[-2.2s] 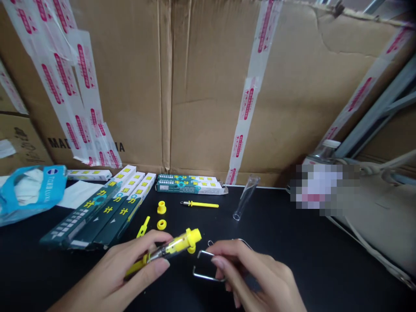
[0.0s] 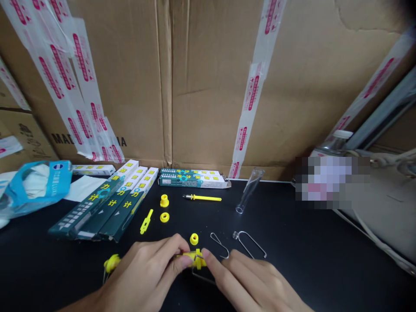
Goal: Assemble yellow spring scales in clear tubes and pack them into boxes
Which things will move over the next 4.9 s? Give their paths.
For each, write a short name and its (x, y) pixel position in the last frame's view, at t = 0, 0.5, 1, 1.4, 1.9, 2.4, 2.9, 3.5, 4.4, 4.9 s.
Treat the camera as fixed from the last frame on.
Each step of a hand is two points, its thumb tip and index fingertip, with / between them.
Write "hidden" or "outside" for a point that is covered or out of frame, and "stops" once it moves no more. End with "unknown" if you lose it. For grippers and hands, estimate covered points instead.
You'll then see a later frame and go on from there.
yellow spring scale in clear tube: (156, 261) (156, 265) (151, 263) (152, 266) (149, 267) (153, 273) (148, 277) (160, 267) (156, 272) (156, 274)
left hand: (186, 255)/(190, 265) (194, 269)/(184, 270) (193, 268)/(189, 258) (191, 270)/(192, 266) (192, 265)/(190, 262) (195, 277)/(194, 268) (189, 280)/(195, 267) (193, 271)/(191, 272) (197, 262)/(188, 279) (200, 271)/(192, 275)
right hand: (215, 276)/(200, 259) (215, 268)/(207, 271) (202, 260)/(206, 302) (202, 279)/(197, 274) (212, 269)/(195, 253) (223, 267)/(201, 272) (215, 262)/(200, 271) (209, 261)/(201, 274) (219, 257)/(204, 274) (220, 258)/(203, 271)

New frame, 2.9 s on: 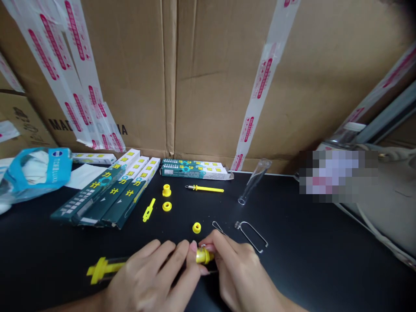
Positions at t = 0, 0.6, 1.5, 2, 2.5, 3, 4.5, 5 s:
yellow spring scale in clear tube: (152, 263) (163, 254) (159, 258) (160, 260) (161, 258) (164, 250) (150, 269) (152, 271)
U-shaped metal wire handle: (211, 263) (211, 265) (213, 262) (215, 260) (214, 259) (214, 251) (216, 254) (215, 257)
left hand: (194, 266)/(198, 254) (196, 257)/(194, 258) (201, 250)/(191, 265) (203, 258)/(195, 261) (204, 259)/(190, 263) (196, 246)/(196, 250) (193, 263)/(193, 247) (187, 263)/(192, 254)
right hand: (218, 250)/(202, 258) (213, 248)/(204, 261) (222, 245)/(207, 260) (223, 246)/(206, 258) (219, 244)/(204, 256) (206, 268)/(194, 237) (202, 246)/(197, 248) (199, 256)/(202, 253)

